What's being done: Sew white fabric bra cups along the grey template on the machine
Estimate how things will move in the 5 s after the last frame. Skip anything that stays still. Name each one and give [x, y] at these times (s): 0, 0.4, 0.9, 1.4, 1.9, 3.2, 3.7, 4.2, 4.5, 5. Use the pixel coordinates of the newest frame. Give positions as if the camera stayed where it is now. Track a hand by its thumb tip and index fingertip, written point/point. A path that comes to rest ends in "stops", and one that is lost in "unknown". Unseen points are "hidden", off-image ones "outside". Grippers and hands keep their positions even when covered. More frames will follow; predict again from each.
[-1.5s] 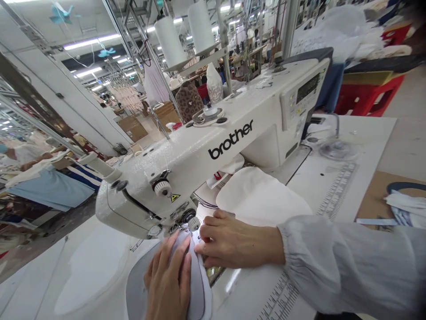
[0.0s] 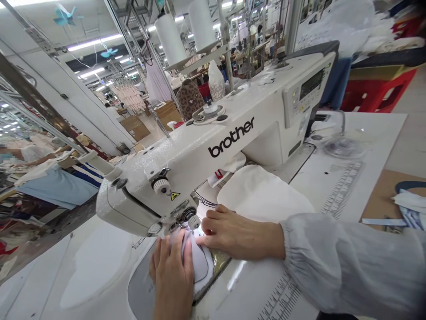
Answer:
grey cup-shaped template: [166, 276] [166, 280] [166, 278] [165, 278] [162, 275] [153, 281] [155, 283] [158, 283] [164, 285] [168, 284]
white fabric bra cup piece: [169, 276] [168, 283] [168, 280] [167, 279] [164, 276] [156, 282] [157, 283] [160, 283] [165, 285] [170, 284]
left hand: [185, 245]/[182, 232] [185, 250]/[183, 232] [183, 256]/[188, 239] [188, 260]/[194, 241] [184, 248]/[187, 233] [178, 250]/[191, 242] [178, 254]/[191, 239] stops
right hand: [210, 240]/[204, 245] [213, 250]/[212, 258] [215, 258]/[210, 265] [215, 253]/[212, 263] [208, 246]/[204, 249] [207, 242]/[203, 246] [207, 245]/[203, 248] [210, 241]/[204, 246] stops

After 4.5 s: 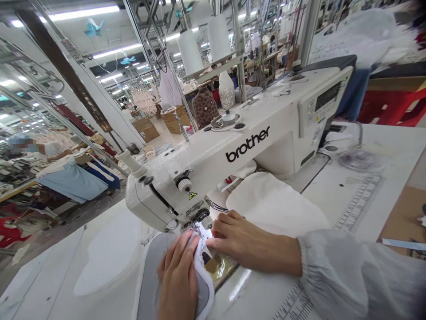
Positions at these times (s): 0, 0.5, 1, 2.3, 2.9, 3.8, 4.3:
grey cup-shaped template: [171, 283] [175, 282] [179, 283] [191, 292] [193, 291] [189, 281] [188, 280]
white fabric bra cup piece: [173, 283] [177, 282] [182, 282] [194, 292] [196, 292] [192, 281] [191, 280]
left hand: [187, 256]/[198, 239] [188, 256]/[197, 238] [191, 256]/[197, 237] [197, 253]/[196, 235] [200, 262]/[197, 238] [197, 243]/[193, 232] [196, 243]/[192, 233]
right hand: [218, 245]/[213, 249] [219, 244]/[215, 249] [219, 244]/[217, 249] [226, 241]/[227, 246] [241, 255]/[229, 270] [233, 240]/[223, 249] [233, 239]/[222, 250]

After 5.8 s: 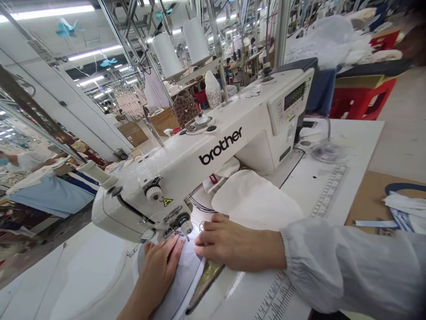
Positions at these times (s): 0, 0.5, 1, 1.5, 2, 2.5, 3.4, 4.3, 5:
grey cup-shaped template: [169, 273] [170, 274] [168, 269] [168, 261] [167, 259] [164, 258] [161, 252] [157, 251] [155, 257]
white fabric bra cup piece: [171, 275] [171, 276] [169, 271] [169, 263] [168, 261] [165, 261] [162, 254] [159, 252] [156, 259]
left hand: [179, 244]/[181, 242] [178, 244]/[180, 241] [177, 242]/[179, 238] [178, 238]/[176, 254] [181, 245]/[182, 242] [181, 243]/[182, 242] [181, 241]/[172, 261] [179, 245]/[185, 243] [177, 247]/[183, 239]
right hand: [207, 250]/[206, 257] [207, 252]/[203, 258] [207, 253]/[202, 261] [205, 256]/[201, 262] [205, 252]/[194, 256] [209, 250]/[199, 259] [205, 247]/[199, 255] [203, 245]/[191, 249] [204, 243]/[189, 248]

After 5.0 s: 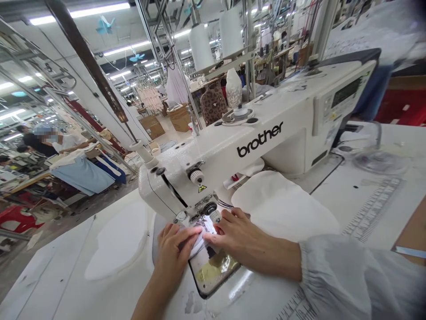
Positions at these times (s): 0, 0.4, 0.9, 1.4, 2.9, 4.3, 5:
grey cup-shaped template: [174, 240] [171, 244] [167, 242] [167, 256] [174, 273] [182, 288] [185, 288]
white fabric bra cup piece: [176, 242] [173, 246] [170, 244] [170, 256] [175, 273] [185, 286] [187, 285]
left hand: [195, 235]/[200, 229] [193, 240]/[201, 228] [189, 242]/[201, 230] [191, 244]/[202, 232] [197, 250]/[199, 228] [202, 257]/[203, 236] [201, 267]/[205, 238]
right hand: [223, 235]/[207, 237] [222, 235]/[207, 236] [224, 236]/[207, 237] [222, 235]/[208, 238] [222, 235]/[215, 240] [238, 288]/[227, 289] [245, 313]/[229, 305]

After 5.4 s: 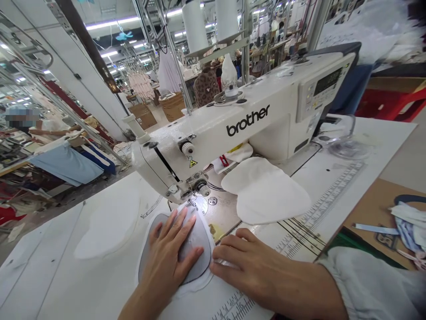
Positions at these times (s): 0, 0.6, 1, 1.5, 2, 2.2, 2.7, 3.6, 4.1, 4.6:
grey cup-shaped template: [175, 253] [175, 251] [178, 250] [157, 253] [79, 253] stops
white fabric bra cup piece: [178, 257] [177, 256] [180, 254] [199, 255] [179, 245] [175, 243] [171, 236] [162, 229] stops
left hand: [194, 244]/[195, 216] [197, 249]/[195, 217] [182, 240]/[174, 221] [119, 246]/[122, 240] [171, 255]/[172, 238] [201, 242]/[203, 225] [194, 222]/[196, 211] [187, 226]/[199, 214] [191, 226]/[201, 214] [192, 227]/[199, 217]
right hand: [229, 275]/[213, 271] [227, 276]/[220, 277] [225, 275]/[222, 279] [222, 275]/[226, 279] [222, 274]/[228, 278] [218, 270]/[228, 277] [212, 241]/[216, 245] [205, 217]/[209, 223] [208, 217]/[208, 223] [210, 212]/[207, 220]

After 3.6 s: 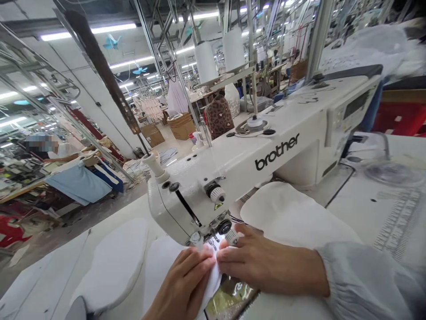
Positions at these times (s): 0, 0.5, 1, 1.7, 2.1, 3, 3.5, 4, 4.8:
white fabric bra cup piece: [176, 280] [178, 284] [178, 283] [181, 282] [179, 290] [180, 292] [186, 295] [195, 301] [196, 299]
left hand: [206, 273]/[220, 258] [211, 275]/[223, 259] [212, 276]/[219, 261] [212, 274]/[218, 258] [211, 271]/[217, 253] [211, 269]/[216, 251] [209, 275]/[216, 254] [209, 268]/[207, 247] [209, 275]/[211, 253]
right hand: [229, 264]/[233, 272] [232, 264]/[232, 272] [234, 256]/[230, 268] [234, 260]/[235, 262] [232, 249]/[229, 257] [231, 248]/[234, 254] [236, 272]/[238, 278] [233, 261]/[232, 267] [241, 287]/[249, 288]

